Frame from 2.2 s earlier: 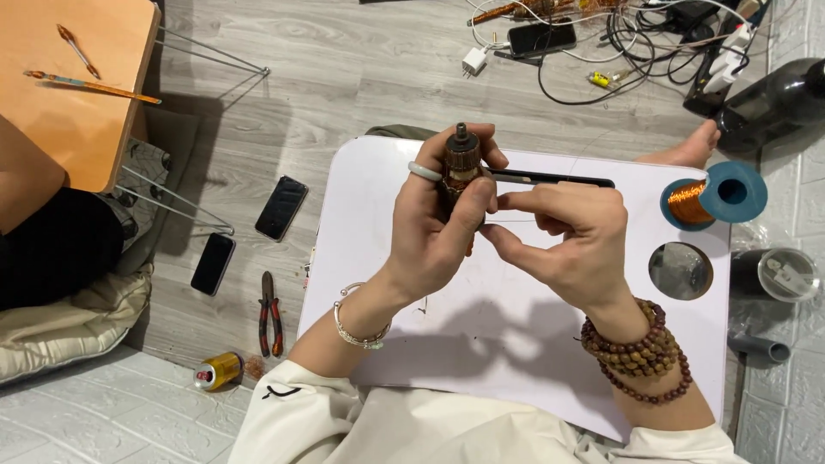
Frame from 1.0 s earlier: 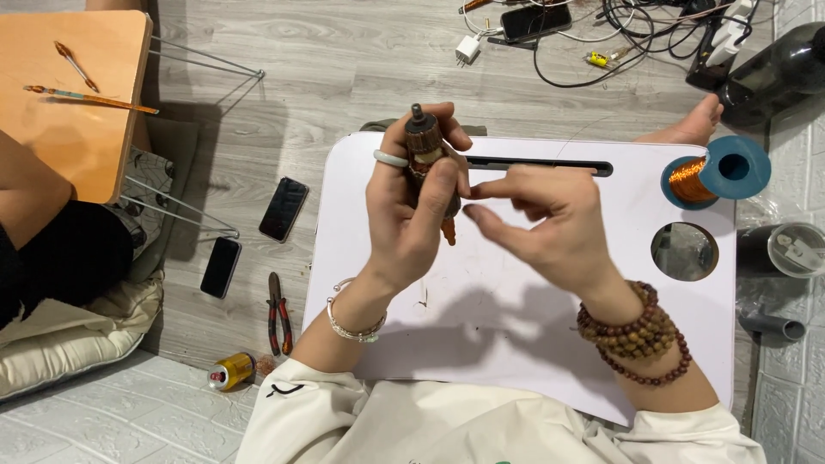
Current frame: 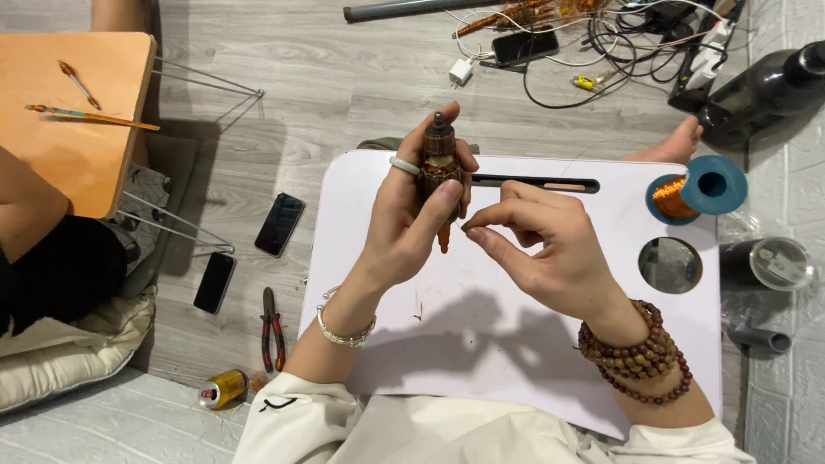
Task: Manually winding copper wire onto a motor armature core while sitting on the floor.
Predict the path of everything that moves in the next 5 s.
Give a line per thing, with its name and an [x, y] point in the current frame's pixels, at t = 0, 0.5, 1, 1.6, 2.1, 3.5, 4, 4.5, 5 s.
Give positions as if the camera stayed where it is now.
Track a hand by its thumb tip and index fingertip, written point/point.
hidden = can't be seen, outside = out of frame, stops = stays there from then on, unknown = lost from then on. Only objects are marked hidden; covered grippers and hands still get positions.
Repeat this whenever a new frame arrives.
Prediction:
motor armature core: [441, 174] [456, 170] [491, 192] [497, 200] [505, 213] [486, 226] [486, 226] [464, 185] [420, 188]
thin copper wire strand: [462, 228] [468, 238] [490, 230] [498, 228] [528, 205] [528, 225] [527, 227] [501, 230] [474, 250]
left hand: [453, 177]/[450, 106] [467, 180]/[461, 96] [474, 264]/[502, 123] [490, 260]/[515, 142] [513, 239]/[531, 165] [509, 240]/[518, 217] [507, 235]/[516, 218] [470, 183]/[489, 167] [403, 154]/[437, 147]
right hand: [476, 227]/[467, 228] [483, 245]/[476, 245] [502, 235]/[498, 228] [508, 223]/[509, 223] [536, 198]/[542, 198] [532, 224]/[543, 220] [531, 228]/[542, 222] [517, 243]/[519, 238] [486, 257]/[490, 260]

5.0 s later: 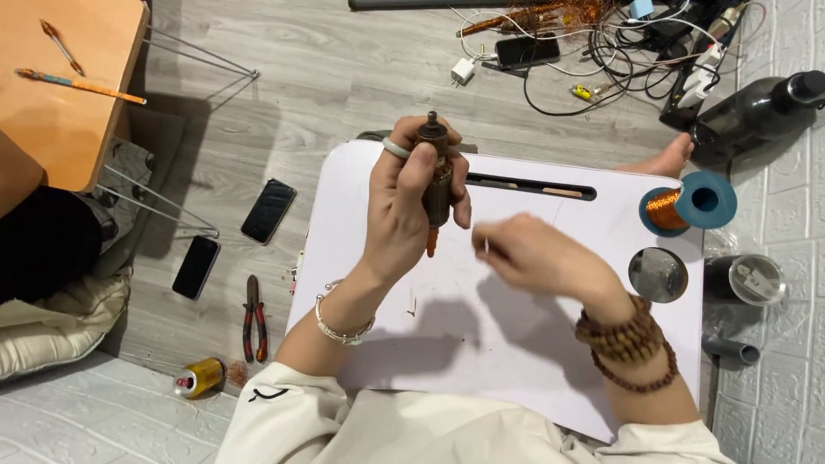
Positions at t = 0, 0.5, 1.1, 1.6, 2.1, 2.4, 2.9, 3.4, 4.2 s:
motor armature core: [436, 178] [429, 153] [449, 173] [509, 210] [520, 233] [521, 234] [509, 231] [509, 235] [511, 221]
thin copper wire strand: [474, 245] [435, 269] [475, 229] [576, 194] [597, 207] [598, 206] [568, 225] [538, 245] [546, 227]
left hand: [422, 141]/[455, 137] [418, 138]/[434, 116] [459, 184]/[465, 153] [521, 219]/[530, 189] [524, 247]/[544, 215] [527, 251]/[545, 225] [517, 246]/[530, 216] [521, 249]/[534, 219] [520, 239]/[535, 208]
right hand: [486, 253]/[489, 257] [458, 325]/[465, 331] [466, 248]/[483, 204] [611, 183]/[611, 174] [644, 180]/[647, 175] [645, 177]/[645, 174] [563, 259]/[565, 222] [546, 240]/[548, 244] [559, 222]/[561, 238]

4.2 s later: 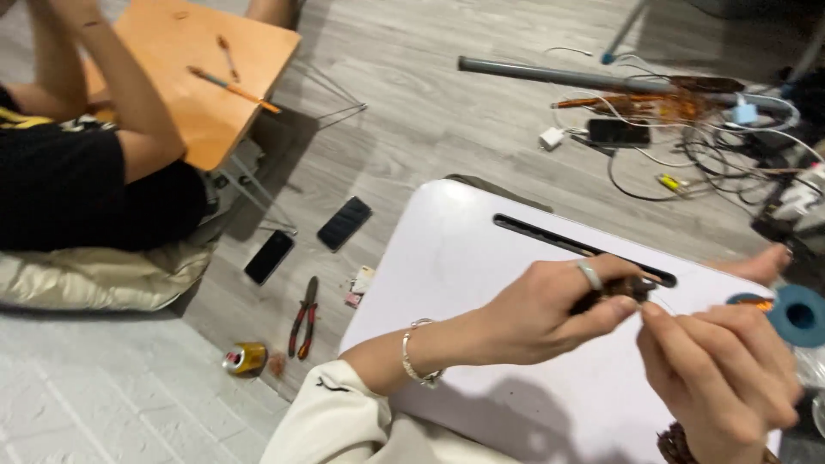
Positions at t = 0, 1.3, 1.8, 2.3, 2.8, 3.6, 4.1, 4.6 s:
motor armature core: [616, 293] [618, 297] [610, 310] [597, 320] [601, 322] [596, 315] [607, 310] [596, 309]
thin copper wire strand: [642, 307] [667, 301] [664, 300] [656, 307] [658, 303] [664, 307] [657, 306] [667, 314]
left hand: [625, 311]/[642, 286] [620, 305]/[647, 301] [611, 329]/[635, 318] [596, 340]/[624, 330] [601, 342]/[626, 331] [605, 330]/[620, 321] [610, 321]/[631, 319] [603, 324]/[617, 320]
right hand: [657, 306]/[657, 321] [646, 306]/[628, 313] [616, 330]/[622, 330] [589, 348]/[604, 348] [605, 342]/[623, 343] [611, 348]/[628, 340] [624, 344]/[637, 331] [602, 349]/[616, 340]

